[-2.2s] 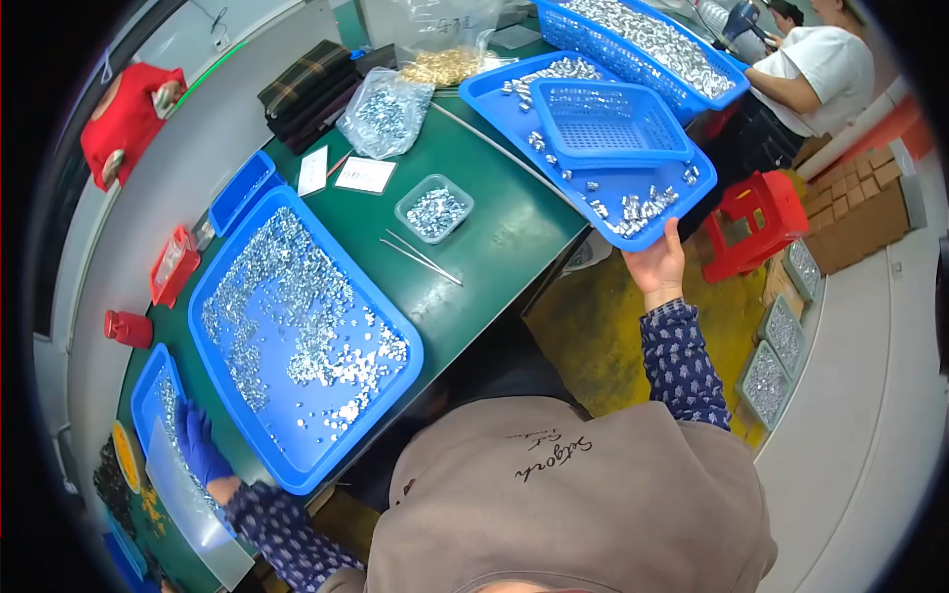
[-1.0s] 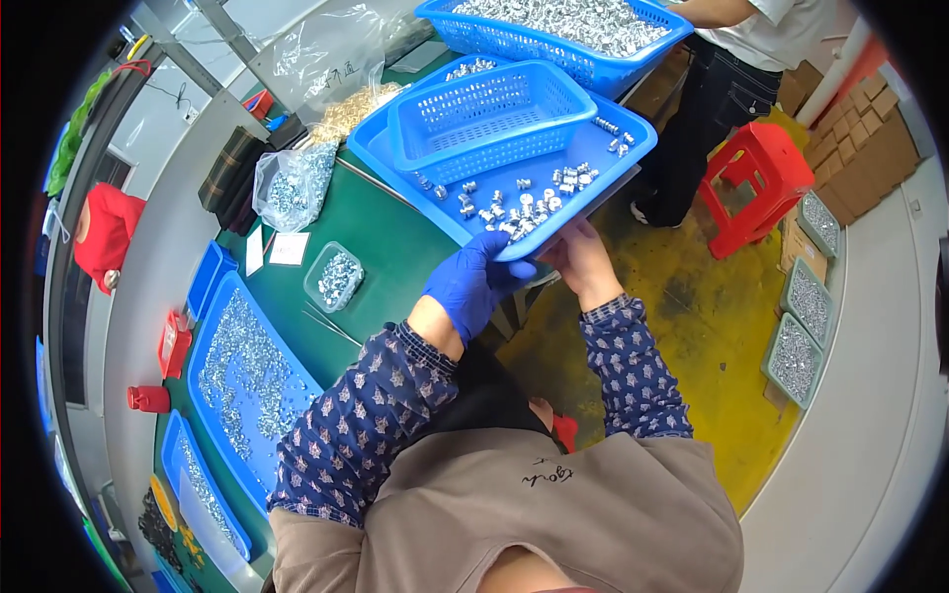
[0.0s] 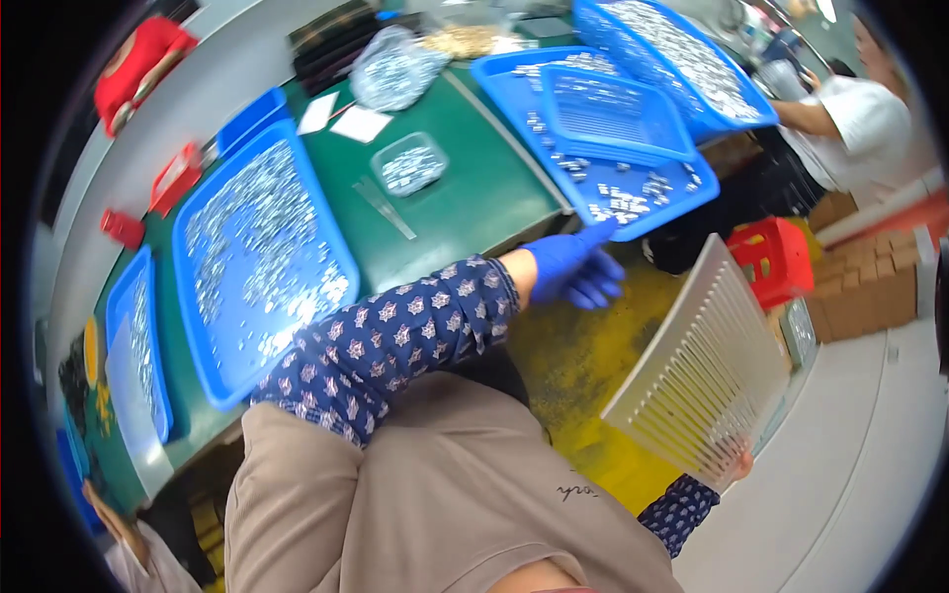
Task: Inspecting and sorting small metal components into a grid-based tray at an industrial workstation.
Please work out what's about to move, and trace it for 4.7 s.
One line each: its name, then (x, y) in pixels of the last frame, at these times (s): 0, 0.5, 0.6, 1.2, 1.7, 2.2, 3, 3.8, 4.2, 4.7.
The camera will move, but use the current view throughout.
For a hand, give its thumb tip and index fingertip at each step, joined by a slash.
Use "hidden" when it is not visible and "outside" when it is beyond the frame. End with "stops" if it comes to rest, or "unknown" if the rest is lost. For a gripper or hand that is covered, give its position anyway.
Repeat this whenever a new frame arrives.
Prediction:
clear slotted plastic sorting grid: (709, 371) (531, 240) (523, 229) (532, 105) (488, 100) (442, 136) (437, 270) (299, 315) (307, 306) (316, 312)
large blue tray of tiny metal parts: (264, 259) (264, 259) (264, 259) (249, 275) (251, 266) (271, 264) (285, 261) stops
blue tray with metal cylinders and mesh basket: (596, 142) (587, 119) stops
left hand: (608, 217)/(616, 280) (311, 329)/(314, 276) (296, 375)/(275, 334) (256, 385)/(243, 365) (264, 385)/(249, 360) (292, 379)/(283, 358) (317, 211)/(304, 153) (207, 255)/(211, 233) (300, 217)/(312, 163) (318, 218)/(326, 172)
right hand: (745, 457)/(741, 447) (728, 285)/(696, 256) (723, 274)/(689, 244) (703, 189)/(662, 149) (673, 166)/(622, 127) (640, 163)/(587, 134) (625, 248)/(572, 241) (402, 262)/(388, 266) (404, 265)/(408, 248) (415, 273)/(416, 254)

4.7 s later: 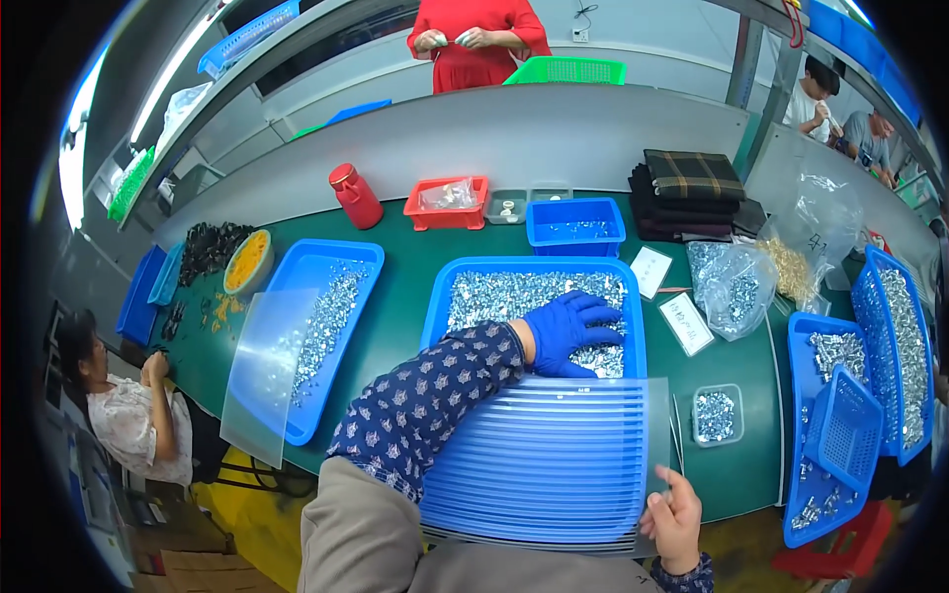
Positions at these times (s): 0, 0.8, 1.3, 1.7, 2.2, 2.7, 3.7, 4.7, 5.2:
handful of tiny silver metal parts: hidden hidden (588, 333) (586, 338) (575, 325) (579, 367) (579, 416) stops
left hand: (592, 378)/(622, 337) (593, 381)/(624, 338) (590, 353)/(608, 329) (585, 371)/(612, 329) (593, 335)/(592, 321) (599, 374)/(599, 363) (563, 473)/(610, 397) (527, 492)/(585, 419) (548, 482)/(594, 393)

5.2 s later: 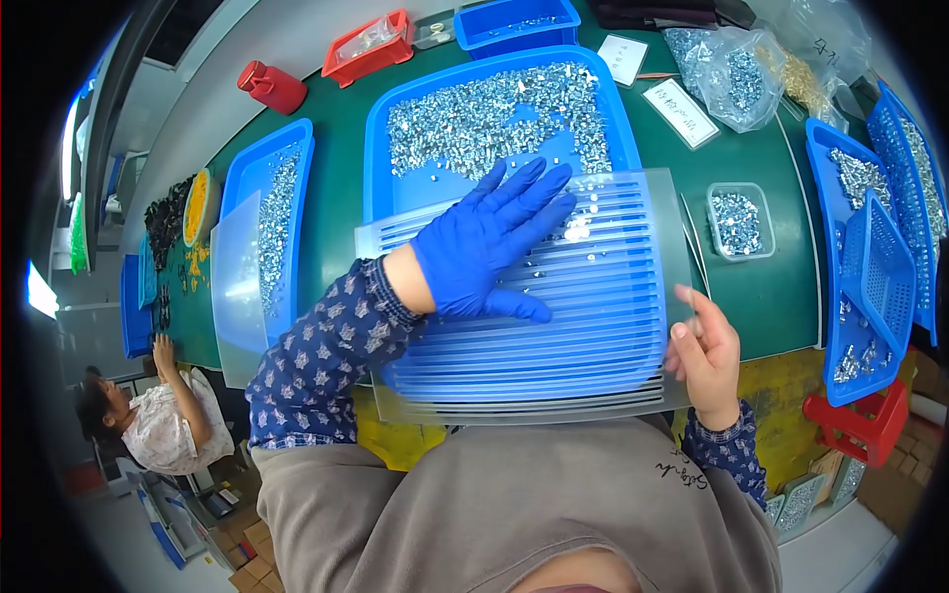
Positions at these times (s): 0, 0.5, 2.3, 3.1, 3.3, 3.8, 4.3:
handful of tiny silver metal parts: (555, 231) (553, 231) (543, 228) (520, 234) stops
left hand: (543, 324)/(577, 201) (535, 294)/(548, 171) (498, 319)/(510, 218) (443, 306)/(427, 203) (419, 330)/(424, 292) (446, 370)/(445, 326) (480, 161)/(491, 97)

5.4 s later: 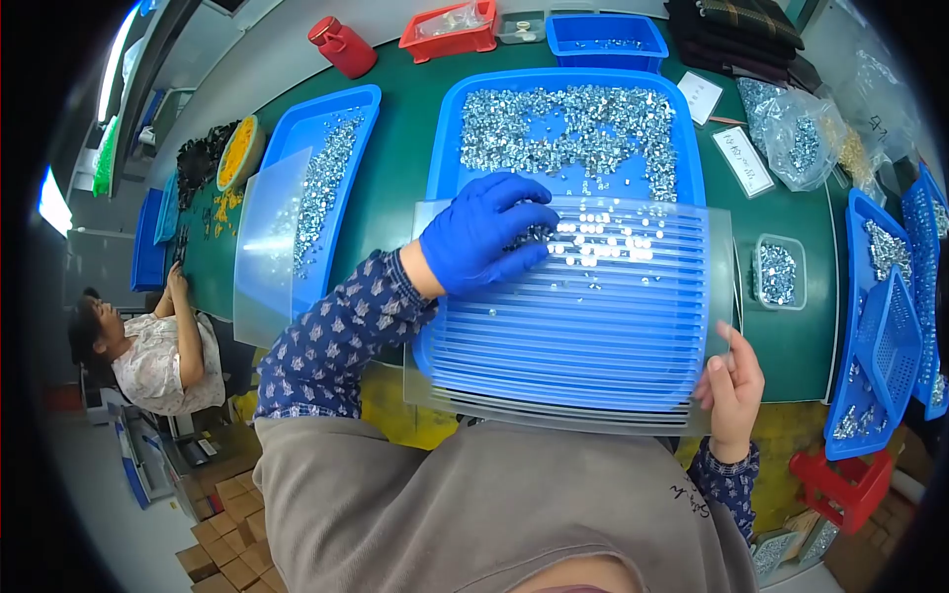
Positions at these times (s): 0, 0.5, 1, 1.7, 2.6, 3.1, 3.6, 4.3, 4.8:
handful of tiny silver metal parts: (590, 243) (590, 240) (606, 244) (614, 238) (613, 240) (596, 241) (588, 240) stops
left hand: (540, 254)/(553, 225) (538, 288)/(567, 193) (554, 306)/(594, 203) (547, 325)/(593, 237) (541, 324)/(585, 227) (539, 292)/(569, 195) unknown

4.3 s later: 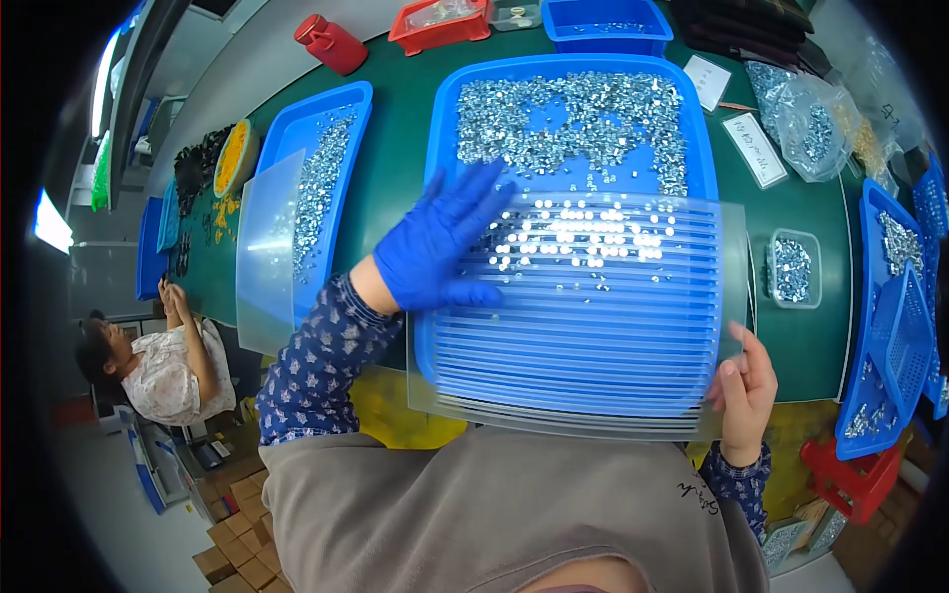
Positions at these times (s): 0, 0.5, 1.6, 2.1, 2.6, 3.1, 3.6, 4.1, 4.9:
left hand: (503, 300)/(511, 180) (513, 311)/(532, 201) (500, 328)/(521, 246) (526, 317)/(546, 222) (517, 324)/(519, 220) (485, 315)/(481, 226) (480, 274)/(485, 228) (490, 248)/(485, 240) (498, 222)/(509, 206)

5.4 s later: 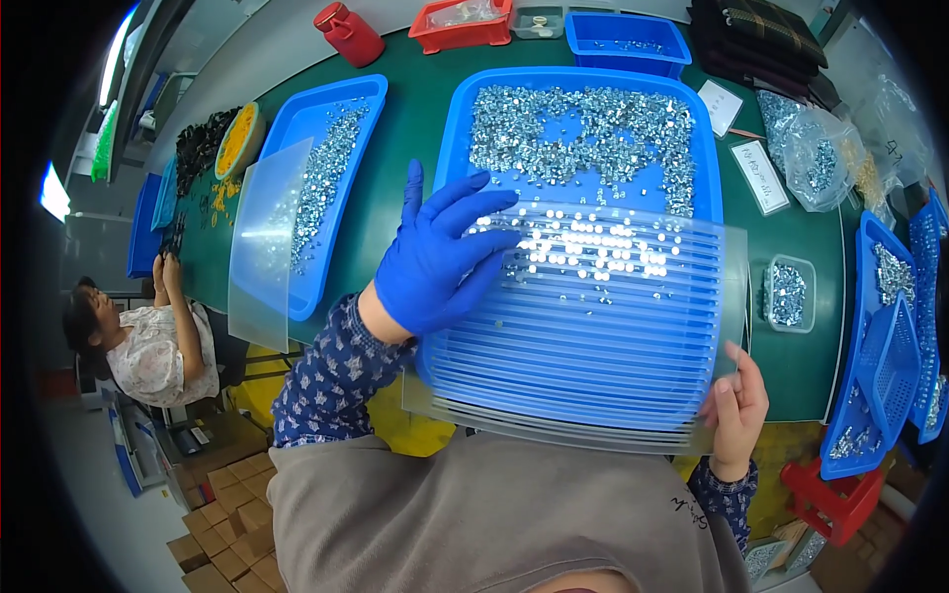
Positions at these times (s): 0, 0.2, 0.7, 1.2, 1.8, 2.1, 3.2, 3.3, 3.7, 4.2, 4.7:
handful of tiny silver metal parts: (590, 246) (587, 246) (572, 245) (564, 244) (560, 246) (564, 245) (559, 247) stops
left hand: (490, 257)/(515, 237) (482, 283)/(510, 267) (475, 278)/(478, 273) (462, 289)/(472, 249) (485, 304)/(518, 272) (484, 307)/(521, 272) (436, 251)/(463, 218) (439, 255)/(461, 218) (450, 261)/(457, 218) (442, 272)/(448, 227) (446, 280)/(447, 269)

